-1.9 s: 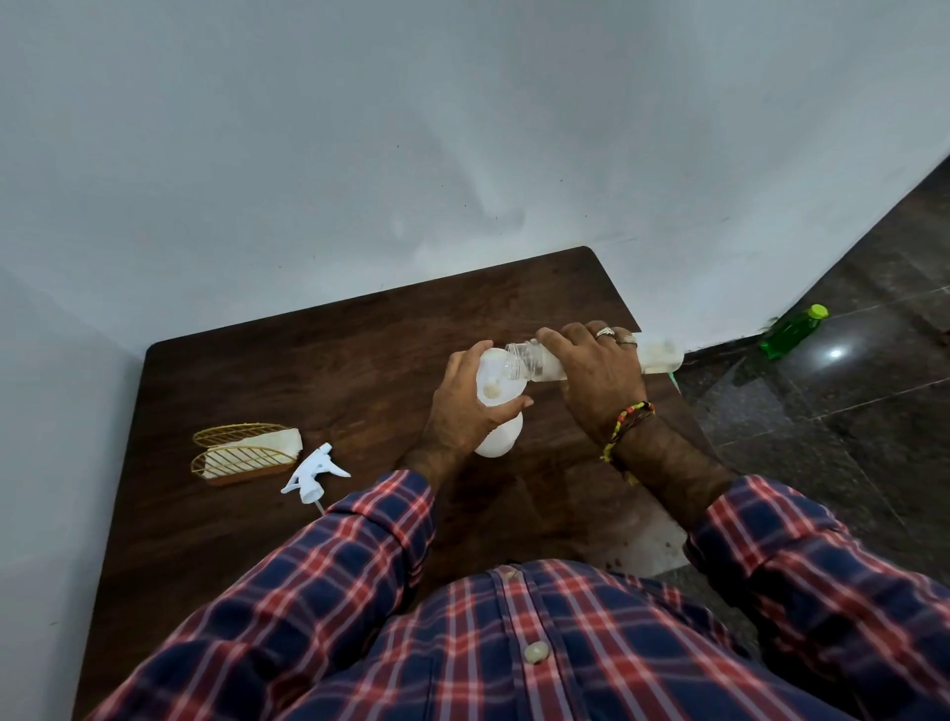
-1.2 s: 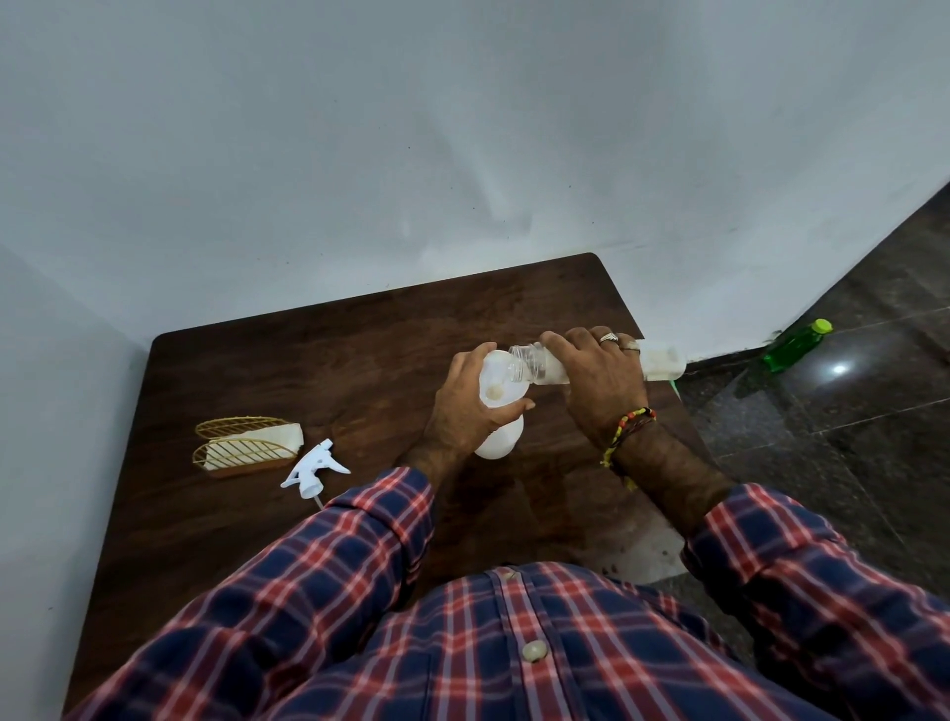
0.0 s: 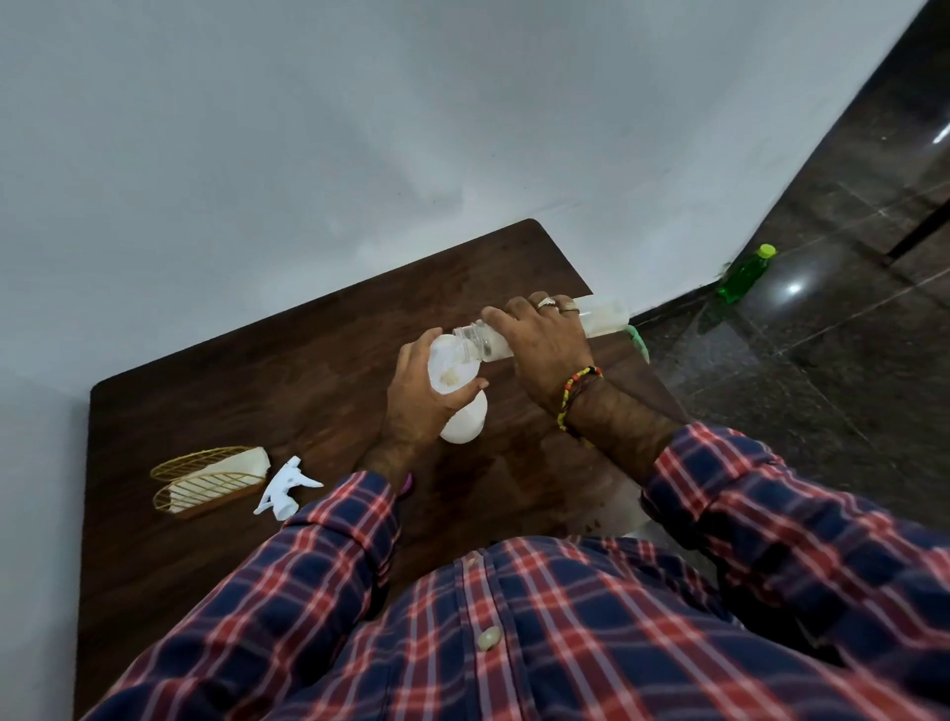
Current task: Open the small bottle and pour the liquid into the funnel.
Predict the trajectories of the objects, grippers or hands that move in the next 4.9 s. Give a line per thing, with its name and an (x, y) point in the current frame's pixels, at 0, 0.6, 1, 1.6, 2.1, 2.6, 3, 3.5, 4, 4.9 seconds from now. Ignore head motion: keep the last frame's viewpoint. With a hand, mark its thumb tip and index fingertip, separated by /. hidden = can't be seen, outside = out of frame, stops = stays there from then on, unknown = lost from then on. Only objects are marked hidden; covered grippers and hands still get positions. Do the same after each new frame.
small clear bottle: (543, 329) (541, 328) (545, 326) (543, 325) (543, 325) (544, 329) (541, 339) (542, 345) (547, 330) (519, 352)
right hand: (512, 351)/(489, 308) (502, 357)/(487, 306) (513, 351)/(491, 312) (515, 347)/(489, 309) (521, 356)/(492, 314) (517, 353)/(492, 307) (512, 350)/(493, 308) (511, 355)/(496, 313) (515, 350)/(491, 310) (494, 369)/(510, 323)

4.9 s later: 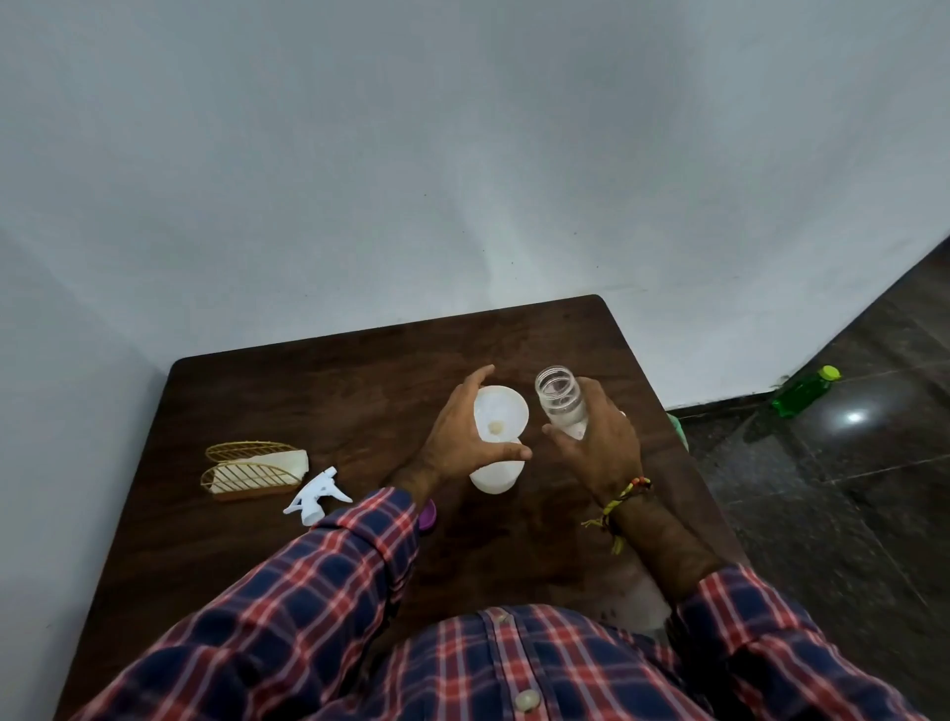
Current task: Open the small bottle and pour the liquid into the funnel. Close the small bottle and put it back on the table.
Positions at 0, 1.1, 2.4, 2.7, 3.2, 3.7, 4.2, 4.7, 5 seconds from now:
small clear bottle: (570, 418) (549, 500) (426, 531) (414, 499) (388, 496) (392, 511) (379, 493) (327, 437) (271, 376)
purple bottle cap: (426, 514) (409, 493) (358, 469) (329, 459) (290, 464) (296, 452) (280, 439) (276, 391) (241, 331)
left hand: (531, 446)/(491, 367) (426, 494)/(408, 471) (376, 484)/(363, 440) (379, 456)/(334, 451) (353, 447)/(322, 436) (322, 457)/(300, 391) (314, 449)/(282, 393) (263, 514)/(230, 506) (268, 580)/(226, 528)
right hand: (543, 428)/(567, 388) (515, 499)/(542, 457) (372, 528)/(395, 469) (355, 503)/(386, 456) (333, 509)/(359, 456) (333, 504)/(347, 447) (324, 491)/(330, 432) (287, 438)/(305, 390) (242, 372)/(268, 345)

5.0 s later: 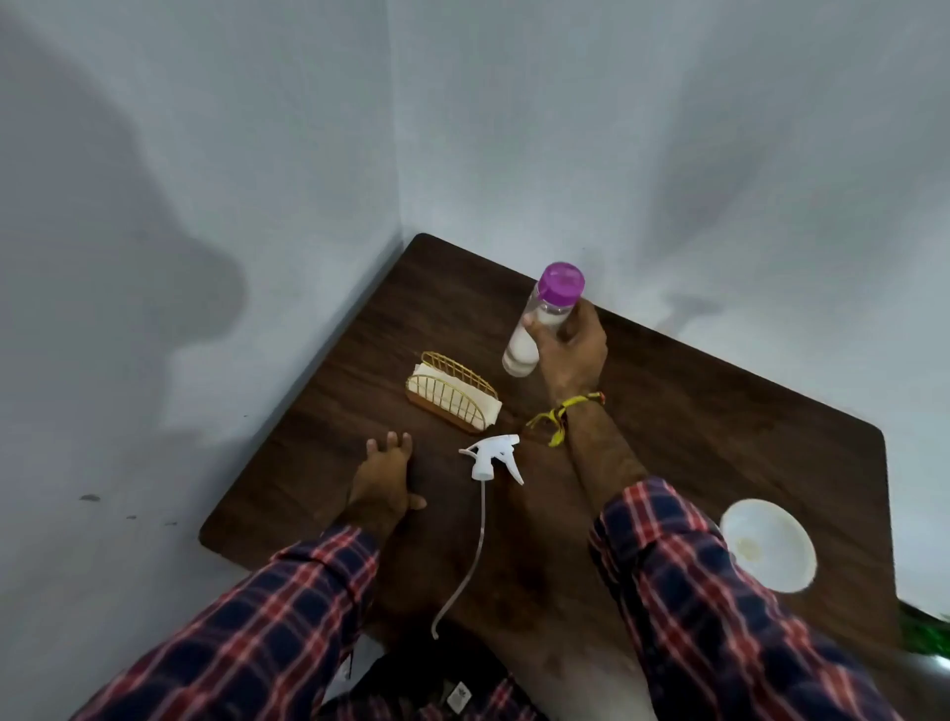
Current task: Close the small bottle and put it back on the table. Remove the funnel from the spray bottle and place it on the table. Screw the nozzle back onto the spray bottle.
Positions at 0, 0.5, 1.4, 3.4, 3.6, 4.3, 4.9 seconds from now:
small clear bottle: (534, 330) (521, 282) stops
purple bottle cap: (561, 284) (537, 235) stops
white funnel: (767, 546) (767, 546) (781, 547) hidden (629, 360) stops
white trigger nozzle with tube: (493, 453) (493, 453) (493, 453) (493, 453) (493, 453) (530, 408) outside
left hand: (419, 505)/(404, 430) (414, 500)/(404, 430) (543, 517)/(535, 477) (432, 486)/(443, 438) (434, 486)/(443, 439) (446, 485)/(451, 461) (745, 541)/(762, 512)
right hand: (523, 317)/(556, 301) (507, 267)/(541, 255) (692, 518)/(716, 498) unknown

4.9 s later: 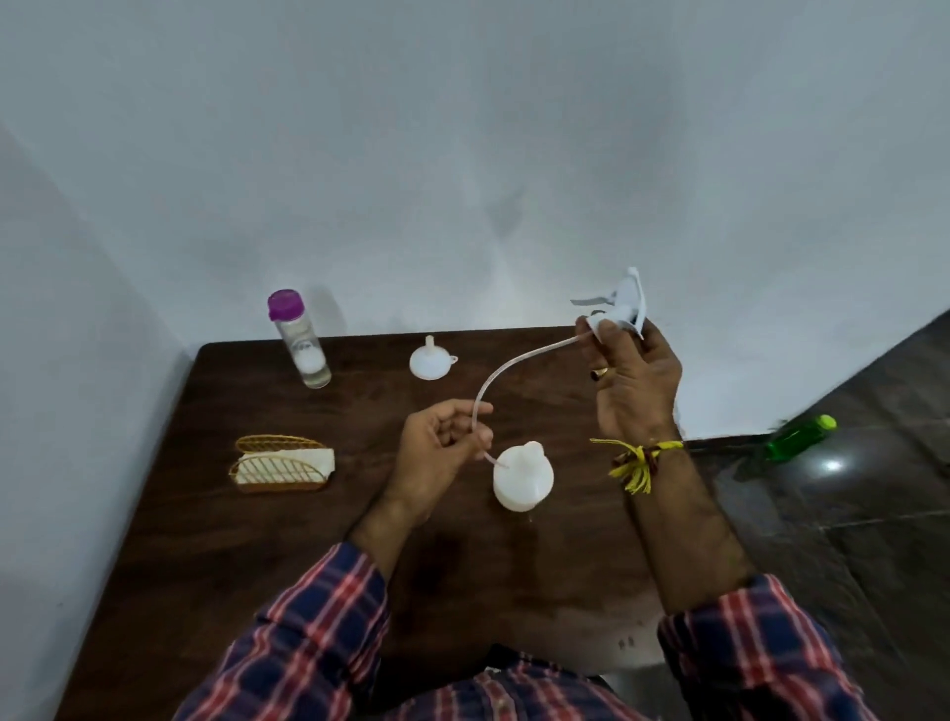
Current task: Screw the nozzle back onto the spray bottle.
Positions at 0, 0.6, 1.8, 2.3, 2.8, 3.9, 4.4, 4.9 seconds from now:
white spray bottle body: (522, 477) (522, 477) (526, 488) (529, 494) (526, 497) (537, 523) stops
white trigger nozzle with tube: (623, 303) (675, 331) (536, 430) (544, 434) (541, 439) (548, 469) (556, 468) (541, 451)
left hand: (490, 437)/(490, 411) (539, 418)/(544, 401) (549, 474)/(538, 454) (546, 460)/(538, 452) (540, 454)/(529, 460) (567, 530)/(549, 493) (554, 524)/(533, 492) (512, 536)/(491, 511)
right hand: (597, 324)/(605, 314) (657, 345)/(661, 335) (531, 448)/(533, 441) (529, 454)/(544, 449) (531, 457)/(531, 450) (543, 486)/(546, 481) (542, 484)/(553, 480) (522, 452)/(523, 433)

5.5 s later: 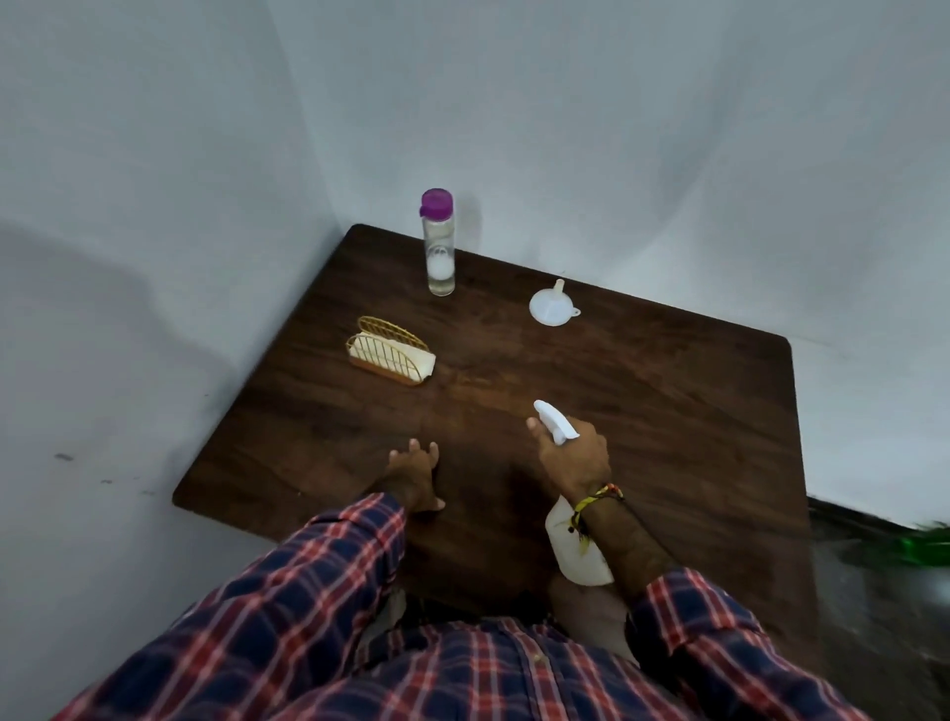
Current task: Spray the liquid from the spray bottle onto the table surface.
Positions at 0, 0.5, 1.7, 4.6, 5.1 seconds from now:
white spray bottle body: (576, 544) (622, 592) (655, 601) (660, 537) (663, 540)
white trigger nozzle with tube: (555, 422) (547, 490) (579, 487) (629, 418) (672, 415)
left hand: (442, 505)/(431, 441) (447, 490)/(436, 456) (470, 491)/(469, 452) unknown
right hand: (527, 418)/(542, 421) (533, 496)/(560, 500) (555, 501)/(565, 479) (608, 423)/(640, 431) (650, 417)/(667, 423)

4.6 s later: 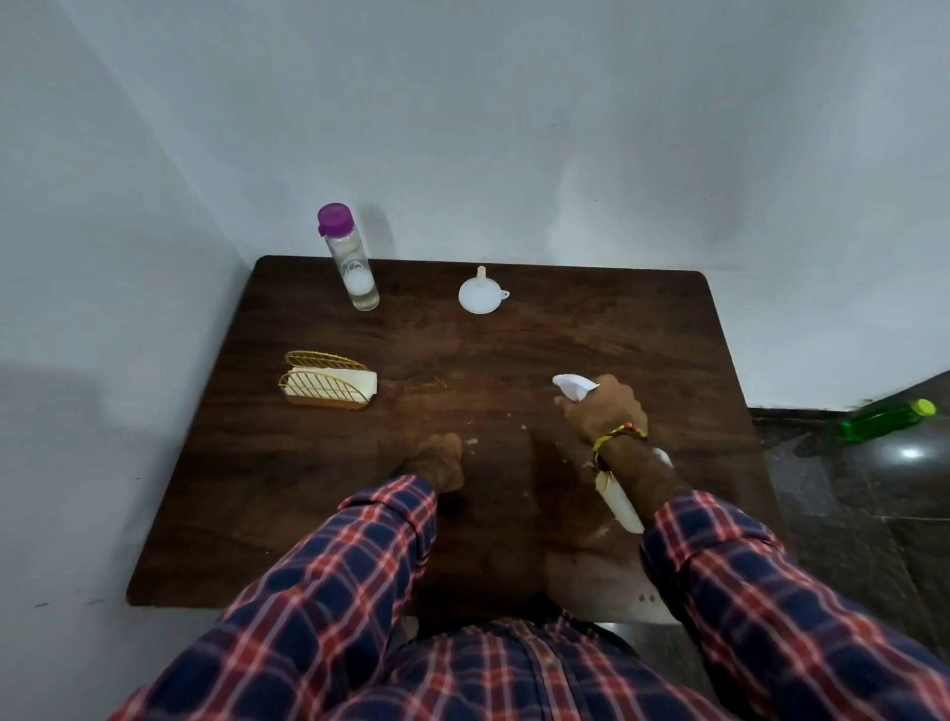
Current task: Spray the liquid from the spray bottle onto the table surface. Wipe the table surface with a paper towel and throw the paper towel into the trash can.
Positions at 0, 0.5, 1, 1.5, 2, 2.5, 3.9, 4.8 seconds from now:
white spray bottle body: (631, 489) (633, 491) (632, 369) (602, 285) (599, 273) stops
white trigger nozzle with tube: (574, 387) (613, 373) (667, 296) (627, 224) (623, 223) (621, 223) (621, 223) hidden
right hand: (557, 396)/(589, 395) (594, 381)/(610, 381) (637, 295)/(648, 294) (603, 232)/(614, 233) (613, 245)/(618, 228) (615, 243)/(604, 229) (377, 376)/(380, 375) (350, 371)/(355, 368)

